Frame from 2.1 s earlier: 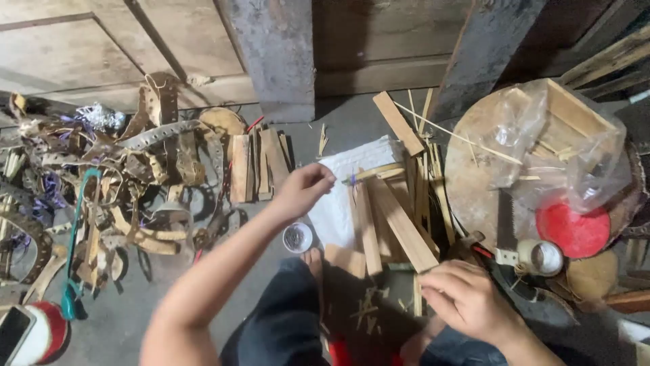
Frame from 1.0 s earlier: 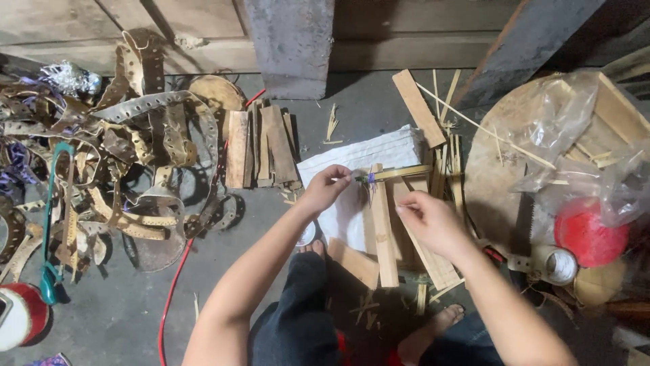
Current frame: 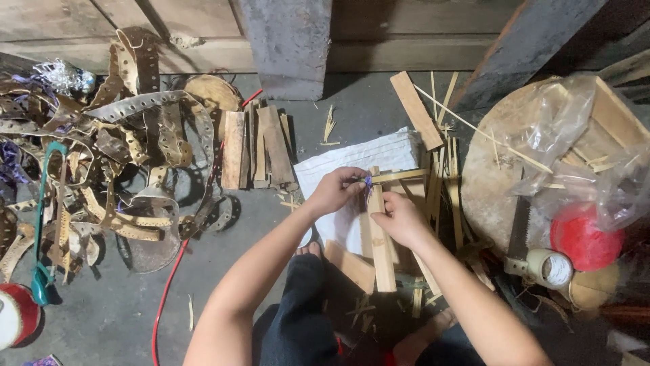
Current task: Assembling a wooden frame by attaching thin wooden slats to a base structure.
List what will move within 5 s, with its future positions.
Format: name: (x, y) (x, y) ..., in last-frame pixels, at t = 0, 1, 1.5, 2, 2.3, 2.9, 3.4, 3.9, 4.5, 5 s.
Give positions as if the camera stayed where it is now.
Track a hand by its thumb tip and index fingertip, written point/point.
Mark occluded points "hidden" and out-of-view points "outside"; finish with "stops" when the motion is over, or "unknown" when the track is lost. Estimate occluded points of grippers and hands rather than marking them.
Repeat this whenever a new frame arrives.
plain wooden slat: (350, 265) (350, 265) (350, 265) (350, 265) (351, 266) (338, 246) (359, 223) stops
left hand: (365, 184)/(368, 174) (352, 181)/(351, 178) (324, 256)/(318, 250) (336, 259)/(324, 262) (345, 254)/(322, 264) (344, 242)/(309, 227) (369, 233)/(342, 200) (371, 229)/(351, 198) (356, 213)/(347, 202) (365, 217)/(348, 202)
right hand: (368, 220)/(379, 199) (386, 213)/(394, 192) (389, 211)/(394, 191) (381, 211)/(395, 189) (381, 215)/(397, 189) (390, 213)/(401, 190) (391, 212)/(403, 190) (391, 213)/(403, 191) (392, 214)/(405, 192) (433, 201)/(436, 192)

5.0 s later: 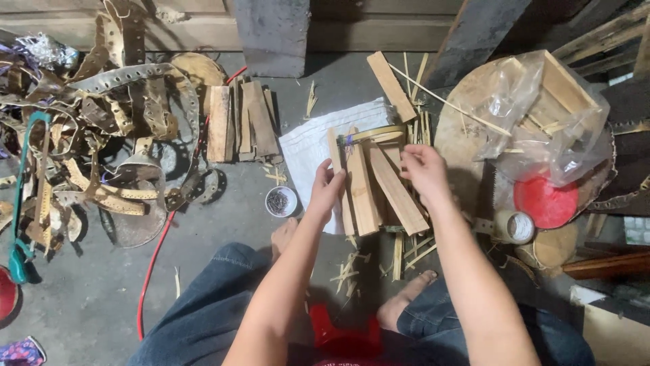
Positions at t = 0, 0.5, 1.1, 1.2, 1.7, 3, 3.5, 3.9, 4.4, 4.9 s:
left hand: (345, 169)/(329, 161) (345, 166)/(330, 174) (356, 179)/(342, 173) (357, 179)/(342, 174) (361, 179)/(344, 172) (353, 179)/(339, 172) (352, 182)/(338, 173) (353, 180)/(337, 173) (353, 181)/(340, 173) (359, 182)/(340, 171)
right hand: (406, 155)/(408, 148) (399, 174)/(404, 170) (388, 190)/(393, 184) (390, 191)/(394, 183) (391, 191)/(390, 185) (408, 201)/(406, 201) (410, 193)/(418, 180) (406, 185)/(411, 178) (405, 187)/(412, 180) (400, 194)/(409, 183)

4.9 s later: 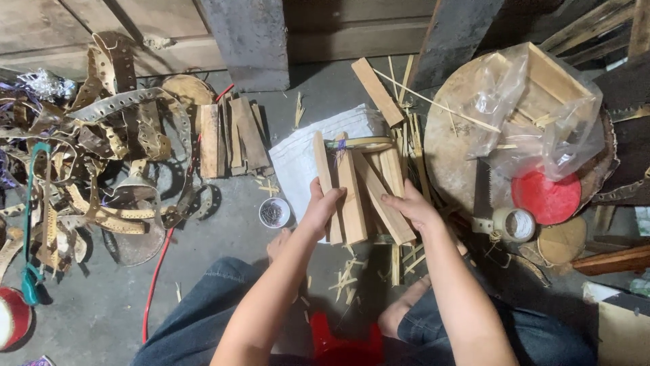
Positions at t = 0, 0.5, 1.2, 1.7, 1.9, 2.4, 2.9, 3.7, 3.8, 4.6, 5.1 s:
wooden base frame with bamboo handle: (369, 181) (355, 176) (341, 166) (339, 160) stops
wooden slat with a knot: (350, 190) (338, 184) (328, 184) stops
plain wooden slat: (326, 188) (313, 177) (303, 180) stops
plain wooden slat: (384, 199) (367, 196) (355, 195) (355, 185) (359, 185) (363, 185) (361, 187) stops
left hand: (344, 188)/(327, 178) (334, 178)/(309, 170) (324, 174)/(297, 166) (320, 177)/(298, 170) (320, 177)/(298, 170) (319, 177)/(298, 170) stops
right hand: (392, 197)/(402, 185) (369, 190)/(383, 180) (348, 183)/(370, 170) (342, 194)/(353, 166) (351, 187)/(363, 159) (361, 184)/(370, 159) (357, 179)/(366, 160) (341, 181)/(352, 150) (339, 175)/(352, 149) (335, 170)/(349, 146) (330, 171)/(344, 148)

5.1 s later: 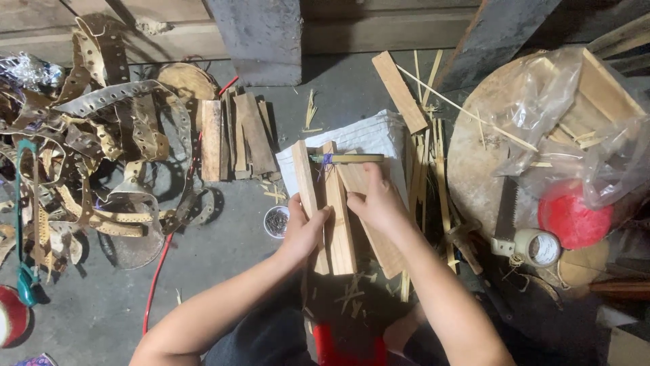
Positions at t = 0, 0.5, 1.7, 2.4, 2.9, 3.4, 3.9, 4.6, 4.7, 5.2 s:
plain wooden slat: (373, 220) (371, 217) (369, 218) (394, 209) stops
left hand: (327, 206)/(306, 194) (327, 205)/(305, 194) (327, 206)/(305, 194) (332, 208)/(306, 194) (331, 205)/(311, 193) (326, 206)/(309, 195) (324, 205)/(308, 194) (316, 189)/(314, 189) (306, 184)/(311, 187) (312, 179)/(304, 178)
right hand: (345, 200)/(361, 171) (348, 202)/(365, 154) (353, 214)/(352, 162) (388, 176)/(399, 163) (377, 180)/(397, 164) (389, 182)/(400, 169) (381, 175)/(397, 156) (378, 168)/(378, 155) stops

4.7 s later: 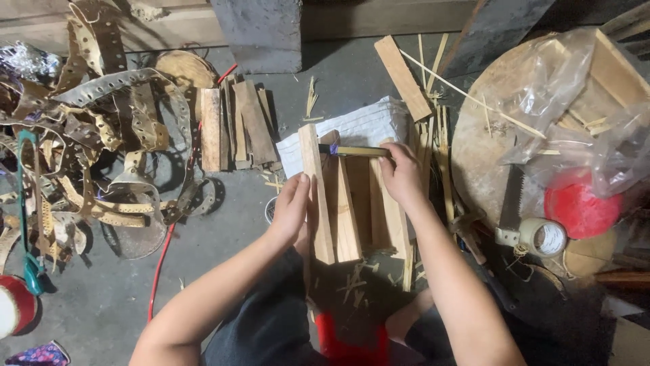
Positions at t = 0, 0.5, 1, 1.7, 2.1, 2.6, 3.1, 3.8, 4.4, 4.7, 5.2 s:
left hand: (306, 174)/(311, 178) (312, 169)/(304, 168) (320, 174)/(299, 154) (329, 171)/(297, 138) (306, 156)/(295, 145) (308, 159)/(292, 154) (315, 170)/(297, 148) (316, 166)/(294, 146) (319, 167)/(297, 145) (318, 169)/(296, 147) (325, 172)/(303, 137)
right hand: (382, 158)/(382, 146) (383, 156)/(383, 144) (385, 156)/(384, 143) (385, 175)/(392, 143) (325, 255)/(317, 224) (326, 256)/(312, 226) (278, 289)/(266, 284) (263, 221)/(267, 219) (269, 218)/(271, 211) (272, 227)/(272, 219) (289, 270)/(286, 272)

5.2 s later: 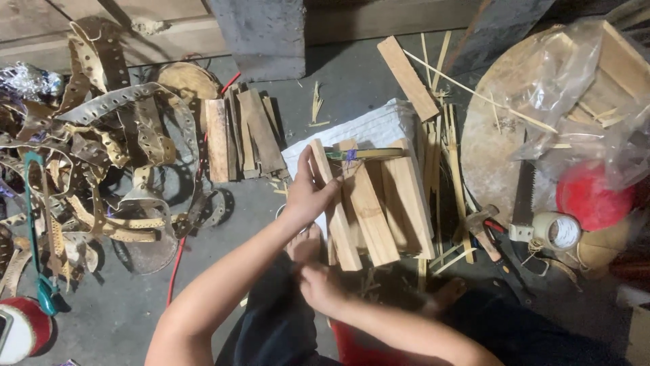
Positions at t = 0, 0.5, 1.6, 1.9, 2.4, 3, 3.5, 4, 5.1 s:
plain wooden slat: (334, 205) (332, 206) (333, 206) (330, 208) (335, 208) (334, 212) (333, 214) stops
left hand: (339, 180)/(313, 145) (338, 172)/(302, 145) (338, 161)/(318, 139) (330, 151)/(314, 142) (348, 146)/(335, 139) (356, 162)/(349, 155) stops
right hand: (305, 278)/(301, 280) (360, 334)/(352, 342) (384, 169)/(381, 166) (395, 165)/(392, 163) (395, 168)/(394, 169) (372, 181)/(368, 178) (374, 164)/(375, 168) (375, 164)/(368, 161) (384, 175)/(382, 179)

